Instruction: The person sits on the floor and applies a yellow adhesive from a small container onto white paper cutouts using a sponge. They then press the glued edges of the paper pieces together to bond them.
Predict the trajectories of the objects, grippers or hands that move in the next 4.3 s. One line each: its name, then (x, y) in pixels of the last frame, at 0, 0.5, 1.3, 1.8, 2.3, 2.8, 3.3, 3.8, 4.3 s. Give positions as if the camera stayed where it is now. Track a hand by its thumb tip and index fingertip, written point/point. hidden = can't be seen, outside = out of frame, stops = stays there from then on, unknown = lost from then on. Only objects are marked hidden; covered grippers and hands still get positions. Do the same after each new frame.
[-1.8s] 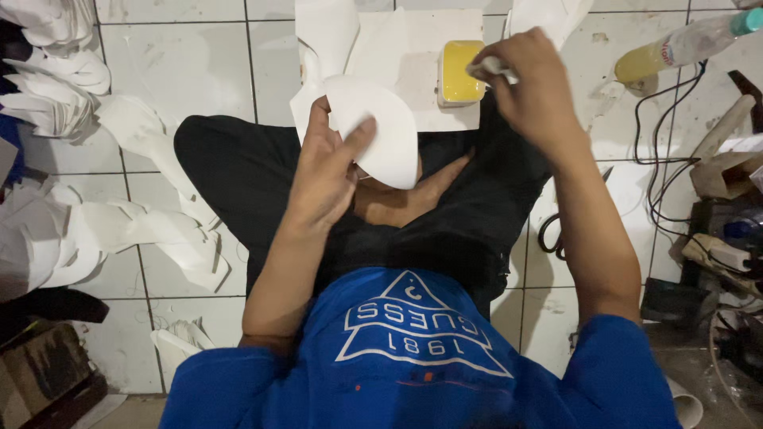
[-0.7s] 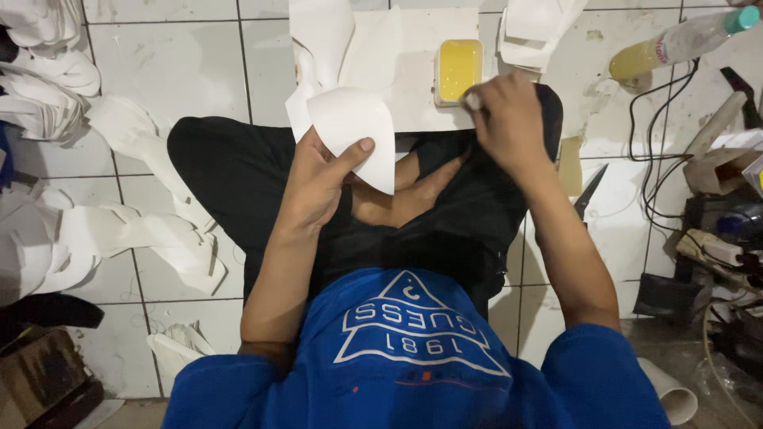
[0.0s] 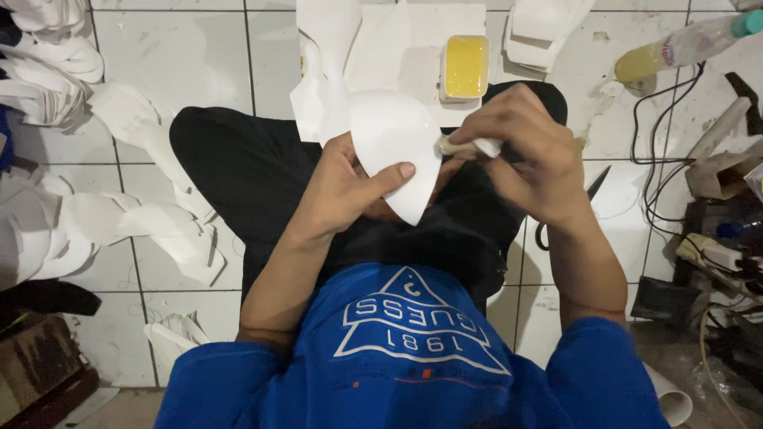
small sponge glue applicator: (467, 147) (462, 137) (464, 134) (449, 175) (463, 187) (460, 163) (488, 160) (557, 130) (557, 130)
white leaf-shaped paper cutout: (397, 150) (396, 144) (399, 140) (381, 113) (376, 105) (383, 95) (362, 34) outside outside
left hand: (411, 176)/(409, 144) (412, 164)/(405, 126) (419, 192)/(413, 140) (405, 154)/(392, 115) (400, 143)/(381, 97) (408, 130)/(390, 102) (388, 70)/(343, 24) outside outside
right hand: (480, 150)/(460, 145) (470, 141)/(455, 132) (470, 139)/(457, 129) (474, 170)/(437, 169) (471, 186)/(452, 182) (464, 173)/(453, 155) (502, 157)/(483, 161) (551, 134)/(555, 132) (552, 137)/(555, 132)

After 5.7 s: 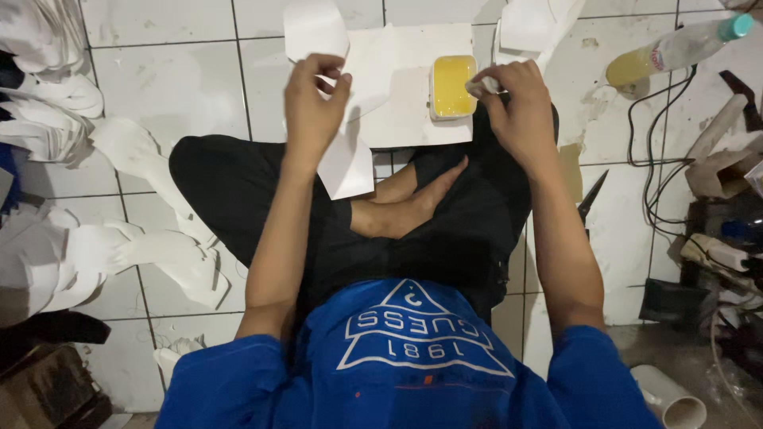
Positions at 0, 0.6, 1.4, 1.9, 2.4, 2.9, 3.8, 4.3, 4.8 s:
small sponge glue applicator: (483, 86) (457, 77) (472, 120) (477, 162) (460, 180) (466, 169) (463, 191) (453, 164) (453, 194)
white leaf-shaped paper cutout: (367, 74) (373, 49) (374, 111) (413, 184) (411, 202) (419, 204) (404, 194) (408, 197) (400, 190)
left hand: (345, 83)/(342, 71) (380, 80)/(372, 63) (365, 101)/(369, 97) (426, 168)/(425, 150) (424, 183)/(428, 164) (424, 185)/(427, 166) (417, 196)/(428, 161) (420, 197)/(406, 194) (402, 176)/(399, 156)
right hand: (482, 96)/(478, 91) (467, 87)/(460, 80) (471, 135)/(472, 125) (460, 170)/(463, 160) (447, 188)/(446, 180) (455, 179)/(451, 170) (457, 196)/(444, 186) (453, 168)/(444, 158) (449, 203)/(440, 191)

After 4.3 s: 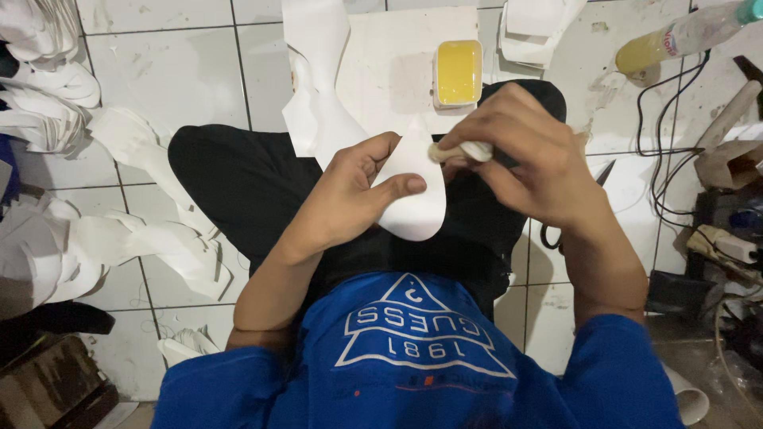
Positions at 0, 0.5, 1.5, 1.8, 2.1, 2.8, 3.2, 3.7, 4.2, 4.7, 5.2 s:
small sponge glue applicator: (460, 151) (460, 183) (467, 167) (467, 176) (472, 170) (476, 190) (468, 70) (474, 63) (474, 108) (461, 141) (451, 179)
white leaf-shaped paper cutout: (412, 186) (404, 179) (407, 166) (399, 161) (408, 170) (389, 154) (364, 134) (364, 141) (376, 137) (401, 169) (384, 151)
left hand: (425, 186)/(411, 183) (407, 164)/(403, 143) (426, 190)/(425, 159) (421, 181)/(412, 152) (428, 192)/(424, 161) (407, 160)/(396, 135) (374, 161)/(352, 109) (380, 167)/(368, 124) (398, 161)/(391, 138) (422, 191)/(419, 166) (405, 166)/(397, 147)
right hand: (460, 156)/(451, 146) (455, 193)/(446, 180) (480, 155)/(452, 161) (489, 162)/(455, 168) (493, 159)/(459, 158) (506, 185)/(468, 189) (471, 81)/(466, 77) (480, 73)/(470, 68) (470, 123)/(468, 112) (465, 145)/(449, 147) (451, 186)/(436, 183)

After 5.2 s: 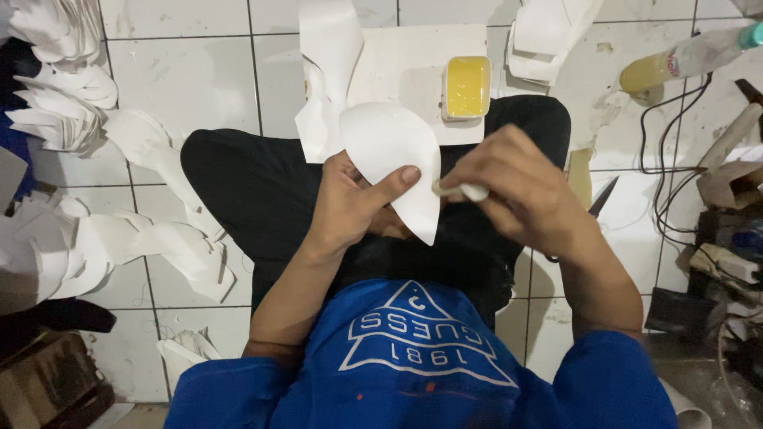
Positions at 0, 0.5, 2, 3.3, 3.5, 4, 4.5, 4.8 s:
small sponge glue applicator: (460, 189) (466, 192) (447, 219) (459, 210) (440, 225) (537, 113) (568, 110) (569, 120)
white leaf-shaped paper cutout: (396, 161) (402, 157) (394, 130) (398, 130) (396, 124) (416, 163) outside outside
left hand: (416, 175)/(409, 158) (431, 213)/(424, 160) (417, 171)/(402, 142) (425, 165)/(403, 138) (421, 163)/(401, 133) (421, 193)/(419, 154) outside outside
right hand: (461, 196)/(446, 193) (462, 197)/(449, 190) (451, 221)/(440, 218) (470, 226)/(456, 210) (457, 251)/(437, 228) (540, 118)/(529, 108) (563, 112)/(568, 109) (563, 126)/(566, 120)

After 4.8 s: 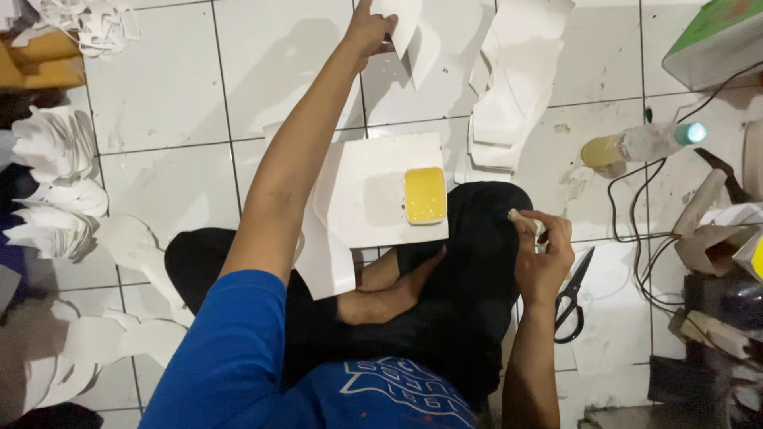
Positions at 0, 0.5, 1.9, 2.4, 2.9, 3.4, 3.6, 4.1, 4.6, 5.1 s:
small sponge glue applicator: (527, 223) (529, 221) (438, 189) (436, 186) (440, 220) (447, 328) (405, 353) (395, 365) (384, 367) (381, 384)
white leaf-shaped paper cutout: (399, 17) (379, 52) hidden hidden hidden hidden hidden hidden hidden hidden
long curved white paper cutout: (312, 214) (312, 214) (286, 227) (238, 336) (252, 317) (290, 331) (314, 342) (327, 373) (318, 370) (313, 359)
left hand: (399, 21)/outside (378, 69)/(368, 51) (274, 231)/(279, 221) (250, 309)/(265, 280) (281, 314)/(284, 293) (322, 345)/(311, 306) (345, 366)/(325, 312) (350, 391)/(329, 324) (345, 384)/(337, 337) (339, 376)/(333, 334)
right hand: (523, 228)/(525, 224) (524, 223)/(525, 220) (436, 195)/(440, 194) (438, 192)/(439, 193) (442, 234)/(439, 225) (430, 334)/(444, 323) (392, 356)/(395, 348) (385, 371)/(381, 361) (392, 369)/(374, 366) (395, 379)/(367, 387)

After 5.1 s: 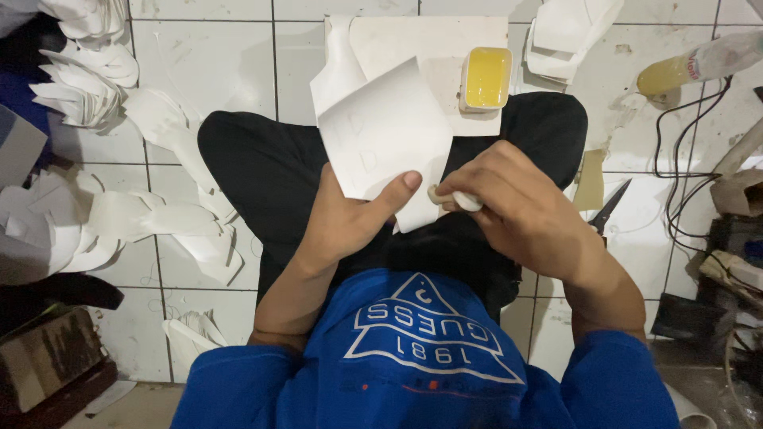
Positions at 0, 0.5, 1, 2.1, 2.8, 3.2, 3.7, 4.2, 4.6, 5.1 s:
small sponge glue applicator: (455, 198) (471, 254) (436, 223) (451, 169) (464, 189) (448, 179) (510, 79) (494, 74) (503, 101) (508, 103)
long curved white paper cutout: (396, 155) (385, 132) (416, 138) (420, 154) (418, 147) (421, 149) (363, 129) (351, 135) (313, 102) (342, 113)
left hand: (415, 184)/(406, 155) (402, 155)/(394, 136) (425, 175)/(423, 156) (422, 182)/(399, 198) (415, 168)/(421, 176) (419, 166)/(420, 176) (358, 133)/(366, 129) (357, 163)/(360, 131) (327, 127)/(323, 99) (348, 129)/(345, 101)
right hand: (469, 197)/(443, 196) (468, 270)/(460, 257) (430, 241)/(417, 229) (458, 176)/(444, 170) (496, 187)/(454, 191) (468, 177)/(438, 172) (510, 87)/(510, 83) (503, 91)/(497, 85) (501, 115)/(508, 104) (499, 113)/(512, 108)

